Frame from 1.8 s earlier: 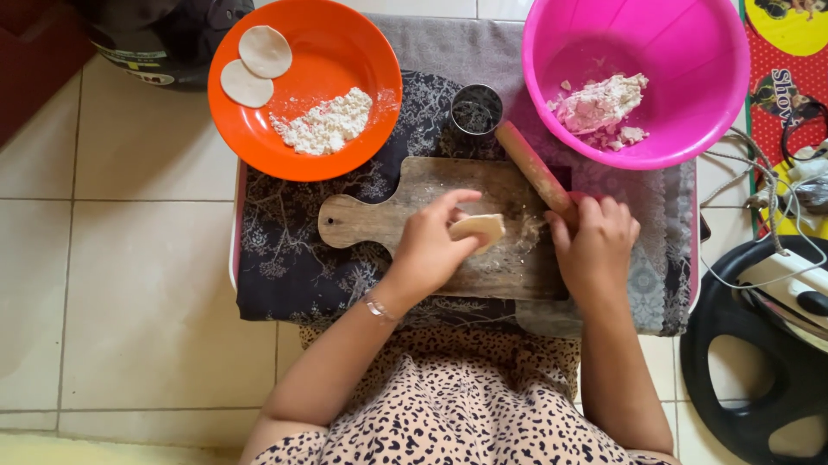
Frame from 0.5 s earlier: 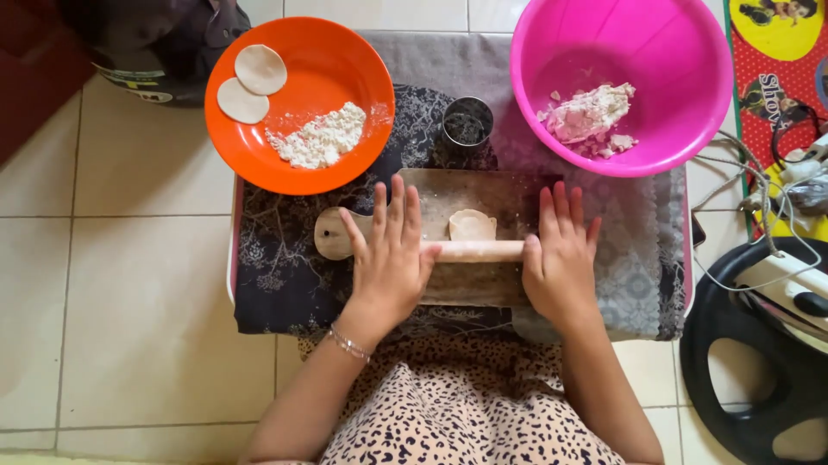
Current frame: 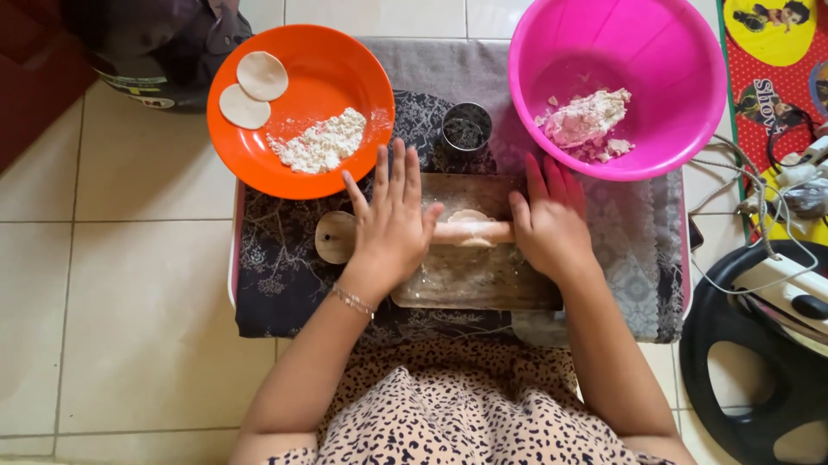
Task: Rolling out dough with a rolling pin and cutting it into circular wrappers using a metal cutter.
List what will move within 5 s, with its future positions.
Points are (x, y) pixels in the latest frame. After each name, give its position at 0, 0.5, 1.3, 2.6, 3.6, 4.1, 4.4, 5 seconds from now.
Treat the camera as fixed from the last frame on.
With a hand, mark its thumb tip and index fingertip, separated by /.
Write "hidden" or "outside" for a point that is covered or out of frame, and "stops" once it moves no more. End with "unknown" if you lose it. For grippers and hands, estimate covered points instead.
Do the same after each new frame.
wooden rolling pin: (471, 231) (475, 254) (476, 269) (470, 264) (486, 307) (415, 270) (395, 256) (420, 244)
flattened piece of dough: (470, 229) (470, 229) (478, 260) (479, 244) (473, 247) (471, 241) stops
left hand: (439, 201)/(412, 148) (443, 249)/(441, 200) (442, 266)/(424, 210) (446, 264)/(437, 217) (440, 310)/(451, 290) (361, 293)/(364, 269) (349, 282)/(348, 259) (377, 271)/(384, 242)
right hand: (512, 198)/(530, 159) (516, 235)/(536, 189) (520, 255)/(537, 208) (489, 261)/(487, 214) (483, 251)/(465, 224) (471, 253)/(463, 233) (471, 214)/(458, 218) (573, 191)/(557, 183)

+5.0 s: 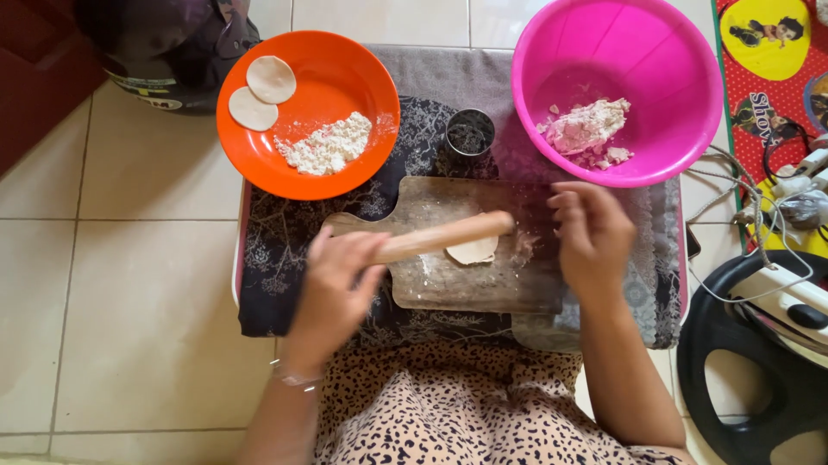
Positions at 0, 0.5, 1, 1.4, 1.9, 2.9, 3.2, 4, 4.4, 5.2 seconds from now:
wooden rolling pin: (424, 240) (471, 247) (475, 233) (473, 248) (473, 255) (471, 241) (469, 226) (470, 230) (471, 216) (472, 260)
left hand: (382, 266)/(390, 237) (444, 259)/(443, 233) (450, 241)/(438, 189) (450, 272)/(441, 220) (447, 288)/(439, 235) (453, 259)/(434, 202) (445, 227)/(430, 175) (444, 237)/(433, 188) (442, 202)/(427, 154) (442, 303)/(432, 250)
right hand: (573, 193)/(558, 185) (516, 226)/(508, 203) (504, 205)/(510, 166) (509, 231)/(520, 187) (508, 248)/(521, 201) (503, 215)/(517, 172) (500, 192)/(513, 152) (501, 201)/(510, 160) (498, 179)/(507, 138) (502, 270)/(518, 219)

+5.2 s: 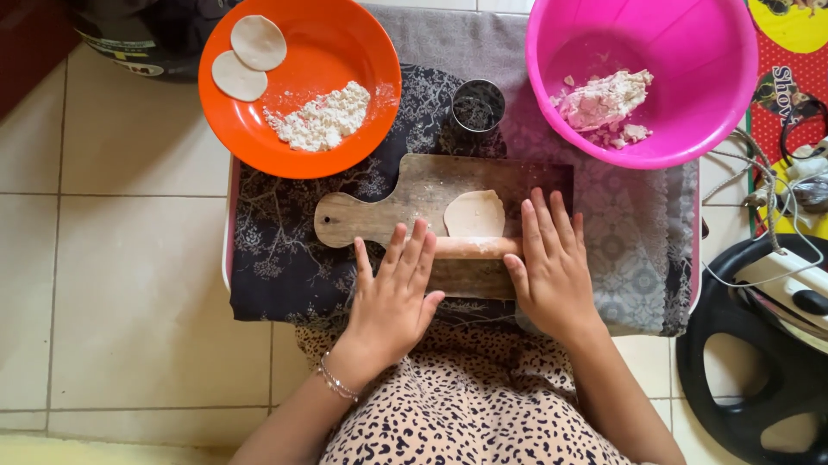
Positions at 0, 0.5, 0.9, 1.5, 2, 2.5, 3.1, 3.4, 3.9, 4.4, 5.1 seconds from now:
wooden rolling pin: (475, 248) (475, 214) (475, 239) (510, 236) (549, 201) stops
flattened piece of dough: (474, 220) (474, 220) (474, 220) (474, 220) (478, 229) (482, 230) (480, 230) (482, 229) (482, 235) (478, 220) (474, 219)
left hand: (442, 291)/(432, 235) (442, 217)/(428, 161) (439, 269)/(429, 210) (405, 228)/(415, 204) (492, 209)/(488, 196) (468, 205)/(479, 178) (462, 231)/(474, 177) (460, 230)/(474, 184) (457, 232)/(476, 187) (460, 217)/(457, 182) (458, 216)/(460, 188)
right hand: (506, 257)/(525, 203) (505, 187)/(520, 139) (502, 238)/(519, 182) (527, 257)/(542, 234) (559, 235)/(585, 215) (499, 238)/(501, 225) (495, 222)/(487, 203) (494, 234)/(481, 194) (497, 236)/(485, 200) (468, 261)/(488, 225) (490, 229)/(508, 182)

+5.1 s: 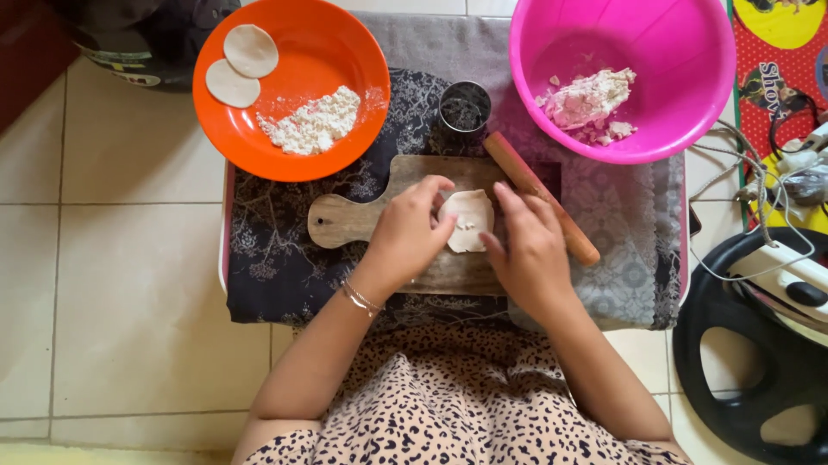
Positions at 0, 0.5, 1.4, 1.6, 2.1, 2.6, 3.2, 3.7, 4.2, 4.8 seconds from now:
flattened piece of dough: (466, 221) (469, 227) (417, 205) (416, 202) (415, 203) (433, 206) (464, 223) (466, 215) (466, 226) (469, 215)
left hand: (450, 218)/(452, 191) (467, 234)/(471, 207) (417, 194)/(415, 193) (414, 191)/(413, 192) (423, 194)/(422, 194) (437, 201)/(434, 191) (473, 219)/(469, 203) (459, 201)/(457, 186) (476, 217)/(466, 196) (459, 194)/(458, 182)
right hand: (482, 231)/(498, 184) (476, 242)/(488, 188) (473, 241)/(471, 211) (477, 245)/(476, 213) (474, 243)/(460, 210) (536, 189)/(564, 164) (611, 102)/(622, 79) (485, 228)/(489, 207) (484, 222)/(489, 194) (488, 214)/(488, 192)

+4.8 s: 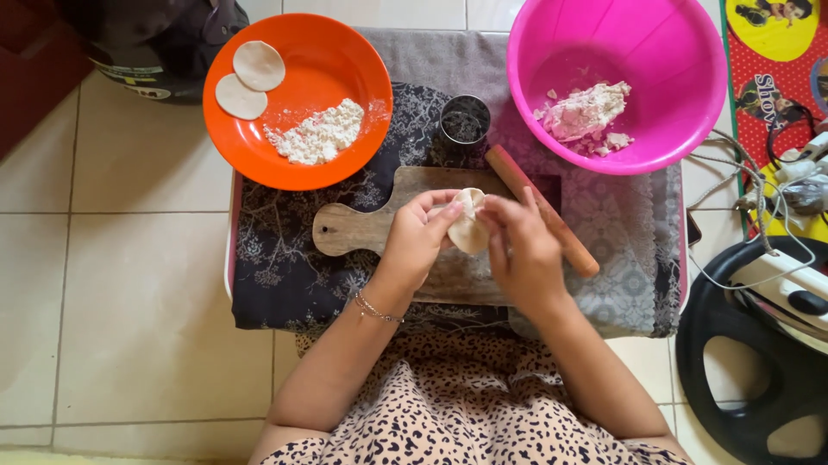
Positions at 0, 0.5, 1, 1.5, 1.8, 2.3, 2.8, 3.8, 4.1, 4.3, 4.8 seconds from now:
flattened piece of dough: (468, 220) (467, 242) (469, 233) (480, 222) (480, 222) (488, 208) (452, 230) (467, 236) (473, 231) (470, 231) (459, 226)
left hand: (458, 200)/(458, 189) (482, 243)/(465, 203) (472, 240)/(461, 202) (479, 250)/(456, 187) (476, 249)/(461, 209) (459, 224)/(443, 193) (404, 180)/(472, 194) (477, 254)/(460, 207) (473, 242)/(461, 209) (470, 240)/(461, 200) (436, 200)/(427, 183)
right hand: (487, 218)/(487, 197) (473, 236)/(476, 231) (474, 228)/(480, 208) (493, 213)/(497, 205) (495, 213)/(490, 198) (488, 223)/(495, 191) (459, 255)/(453, 223) (487, 230)/(488, 227) (478, 234)/(492, 218) (498, 233)/(511, 219) (510, 199)/(515, 188)

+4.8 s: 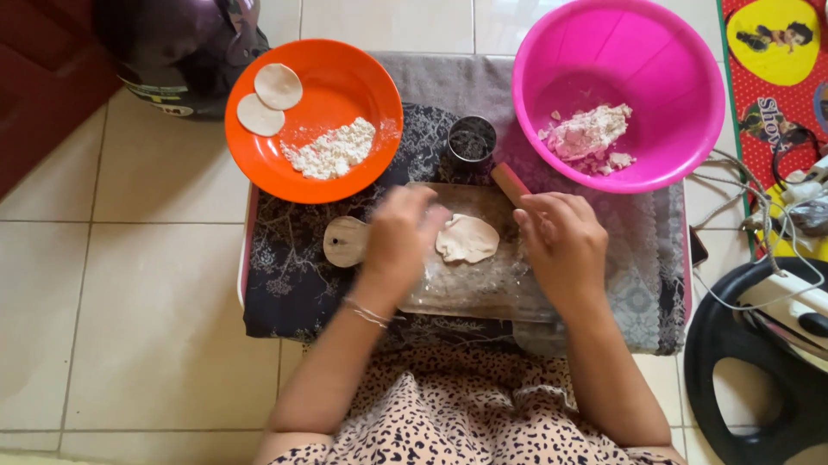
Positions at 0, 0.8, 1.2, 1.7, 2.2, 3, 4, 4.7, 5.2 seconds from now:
wooden rolling pin: (546, 223) (546, 223) (546, 223) (546, 223) (546, 223) (546, 223) (546, 226) (566, 230) (495, 228)
flattened piece of dough: (467, 239) (467, 239) (467, 239) (474, 242) (546, 210) (533, 210) (473, 251) (488, 256) (475, 244)
left hand: (447, 212)/(439, 195) (444, 196)/(453, 188) (445, 237)/(453, 235) (440, 218)/(448, 209) (474, 266)/(479, 239) (490, 318)/(477, 256) (484, 279)/(477, 246) (487, 236)/(503, 206) (446, 229)/(453, 209)
right hand: (519, 212)/(524, 201) (547, 227)/(546, 217) (482, 240)/(474, 212) (482, 229)/(480, 222) (567, 209)/(565, 201) (558, 209)/(554, 202) (536, 237)/(550, 207) (557, 249)/(569, 216) (493, 244)/(483, 220)

